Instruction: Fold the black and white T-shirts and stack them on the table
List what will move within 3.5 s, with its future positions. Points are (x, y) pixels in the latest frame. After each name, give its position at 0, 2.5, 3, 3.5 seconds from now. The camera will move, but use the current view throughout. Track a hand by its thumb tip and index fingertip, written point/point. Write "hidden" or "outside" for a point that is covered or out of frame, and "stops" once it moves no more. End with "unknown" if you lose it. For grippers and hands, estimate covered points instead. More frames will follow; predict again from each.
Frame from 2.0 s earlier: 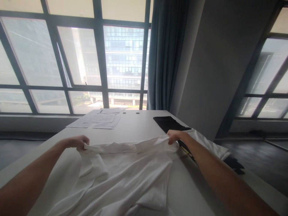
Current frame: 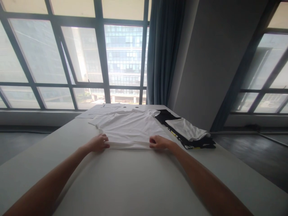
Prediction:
white T-shirt: (130, 129) (130, 141) (132, 139) (142, 142)
right hand: (152, 148)/(151, 145) (158, 134)/(158, 134) stops

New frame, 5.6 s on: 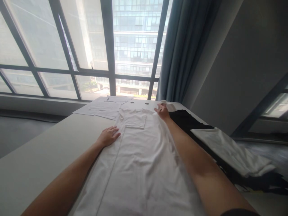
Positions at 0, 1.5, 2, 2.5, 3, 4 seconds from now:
white T-shirt: (137, 153) (128, 159) (135, 157) (131, 156) (133, 154) (142, 146)
left hand: (119, 134)/(119, 130) (119, 134)/(119, 130) (119, 134)/(119, 130) (119, 134)/(119, 130) (119, 135)/(120, 131) (122, 139)/(121, 139)
right hand: (154, 109)/(156, 106) (126, 117)/(128, 116) unknown

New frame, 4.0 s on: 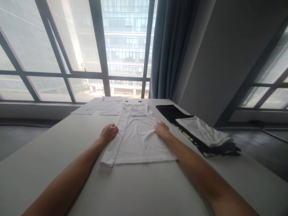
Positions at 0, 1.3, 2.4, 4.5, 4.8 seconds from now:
white T-shirt: (136, 135) (144, 135) (139, 135) stops
left hand: (119, 130)/(118, 131) (139, 142)/(137, 143) (127, 151)/(126, 151) (131, 157)/(135, 148) (131, 157)/(135, 148)
right hand: (156, 127)/(157, 125) (159, 149)/(159, 142) (140, 131)/(140, 130) unknown

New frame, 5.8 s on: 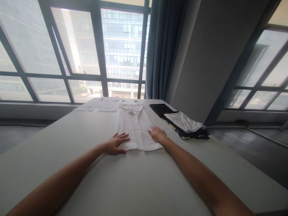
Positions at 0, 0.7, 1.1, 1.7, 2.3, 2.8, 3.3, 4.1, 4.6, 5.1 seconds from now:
white T-shirt: (136, 128) (138, 131) (137, 151) (139, 158) (133, 153) (138, 146) (140, 139) (136, 144) (136, 144) (134, 144)
left hand: (126, 153)/(131, 139) (130, 151)/(129, 150) (127, 160)/(124, 165) (127, 152)/(128, 145) (129, 123)/(128, 125) (135, 118)/(136, 116) unknown
right hand: (149, 131)/(152, 127) (148, 135)/(148, 133) (149, 139)/(153, 142) (148, 134)/(151, 135) (132, 126)/(133, 126) (155, 109)/(155, 113) (158, 110)/(157, 112) (154, 115)/(154, 116) (156, 113)/(156, 113) (134, 123)/(134, 119)

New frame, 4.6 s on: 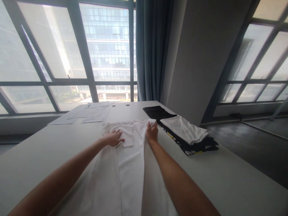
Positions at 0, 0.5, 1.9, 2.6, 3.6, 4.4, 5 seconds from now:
white T-shirt: (127, 167) (124, 168) (124, 169) (125, 166) (128, 153) (128, 153) (128, 157)
left hand: (125, 139)/(123, 133) (118, 129)/(117, 129) (108, 125)/(108, 126) (112, 130)/(110, 126) (124, 130)/(123, 125) (117, 147)/(116, 138) (93, 199)/(109, 180)
right hand: (149, 122)/(150, 121) (122, 139)/(123, 132) (133, 137)/(134, 132) (130, 139)/(133, 132) (128, 127)/(131, 123) (133, 138)/(134, 132) (159, 158)/(150, 154)

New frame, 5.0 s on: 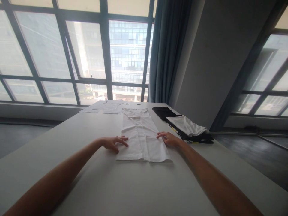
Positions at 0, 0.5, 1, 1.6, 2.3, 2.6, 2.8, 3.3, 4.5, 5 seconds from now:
white T-shirt: (140, 136) (141, 127) (140, 129) (140, 130) (140, 131) (139, 134) (139, 132) (138, 134) stops
left hand: (119, 153)/(128, 146) (128, 142)/(127, 143) (129, 142)/(125, 146) (130, 148)/(127, 150) (125, 140)/(124, 143) (121, 127)/(122, 129) (121, 122)/(122, 124) (123, 122)/(123, 119) (120, 130)/(121, 128) (120, 130)/(120, 131)
right hand: (163, 141)/(156, 138) (159, 136)/(156, 136) (156, 134)/(158, 136) (155, 144)/(153, 133) (159, 136)/(156, 135) (156, 128)/(154, 123) (153, 121)/(153, 118) (151, 126)/(151, 119) (152, 132)/(151, 130) (152, 133)/(151, 129)

